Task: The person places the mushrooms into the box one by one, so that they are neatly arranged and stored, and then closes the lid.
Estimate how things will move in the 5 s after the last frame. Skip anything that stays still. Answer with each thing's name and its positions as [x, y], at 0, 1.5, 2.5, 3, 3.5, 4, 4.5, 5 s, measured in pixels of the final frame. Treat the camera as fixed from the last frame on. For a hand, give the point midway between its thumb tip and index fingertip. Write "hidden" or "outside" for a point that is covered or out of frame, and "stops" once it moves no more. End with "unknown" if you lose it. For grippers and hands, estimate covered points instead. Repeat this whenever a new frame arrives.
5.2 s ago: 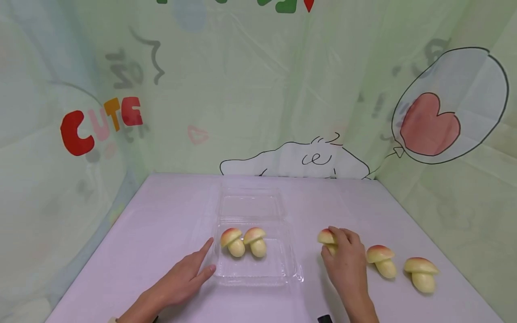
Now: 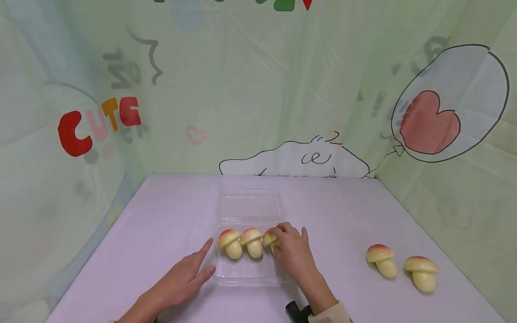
right hand: [285, 241] [308, 227] [328, 227] [336, 226] [345, 229] [356, 232] [364, 234] [375, 237]

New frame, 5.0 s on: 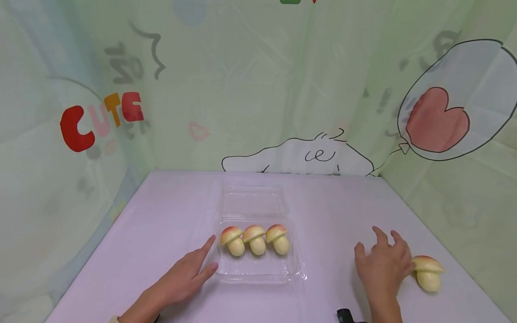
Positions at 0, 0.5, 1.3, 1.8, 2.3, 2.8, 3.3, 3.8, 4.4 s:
cream toy mushroom with red-tipped cap: [389, 262] [389, 262] [382, 257] [380, 258] [378, 257] [376, 249] [369, 242] [353, 235] [341, 231]
right hand: [380, 236] [388, 240] [392, 249] [392, 251] [393, 252] [391, 244] [383, 237] [366, 231] [354, 227]

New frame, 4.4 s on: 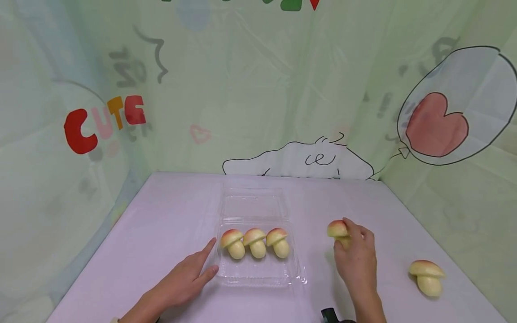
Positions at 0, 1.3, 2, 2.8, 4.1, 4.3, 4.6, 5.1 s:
cream toy mushroom with red-tipped cap: [340, 233] [303, 231] [279, 237] [256, 252] [251, 263] stops
right hand: [354, 230] [315, 229] [290, 235] [268, 251] [263, 259] stops

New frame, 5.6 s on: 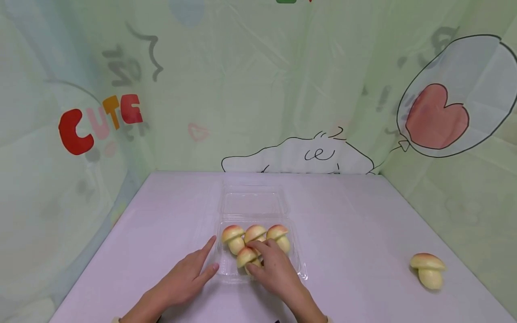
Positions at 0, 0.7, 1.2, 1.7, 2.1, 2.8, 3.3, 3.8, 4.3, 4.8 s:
right hand: [260, 256] [265, 251] [282, 239] [295, 233] [309, 231] [331, 230] [352, 229] [375, 233] [402, 238] [429, 248]

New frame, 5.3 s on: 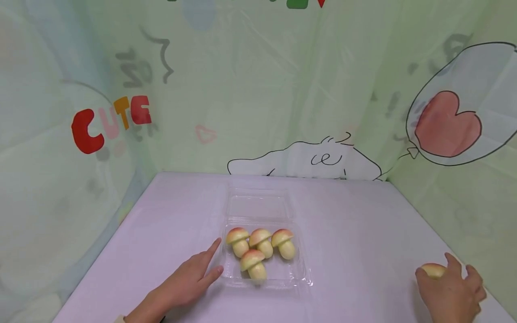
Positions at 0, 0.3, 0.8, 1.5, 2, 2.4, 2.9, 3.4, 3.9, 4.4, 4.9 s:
cream toy mushroom with red-tipped cap: [435, 276] [435, 276] [436, 278] [431, 270] [417, 261] [407, 255] [398, 250] [383, 248] [369, 245] [358, 244] [344, 242]
right hand: [447, 265] [449, 270] [449, 273] [445, 268] [429, 256] [418, 250] [408, 245] [395, 244] [381, 241] [368, 241] [355, 238]

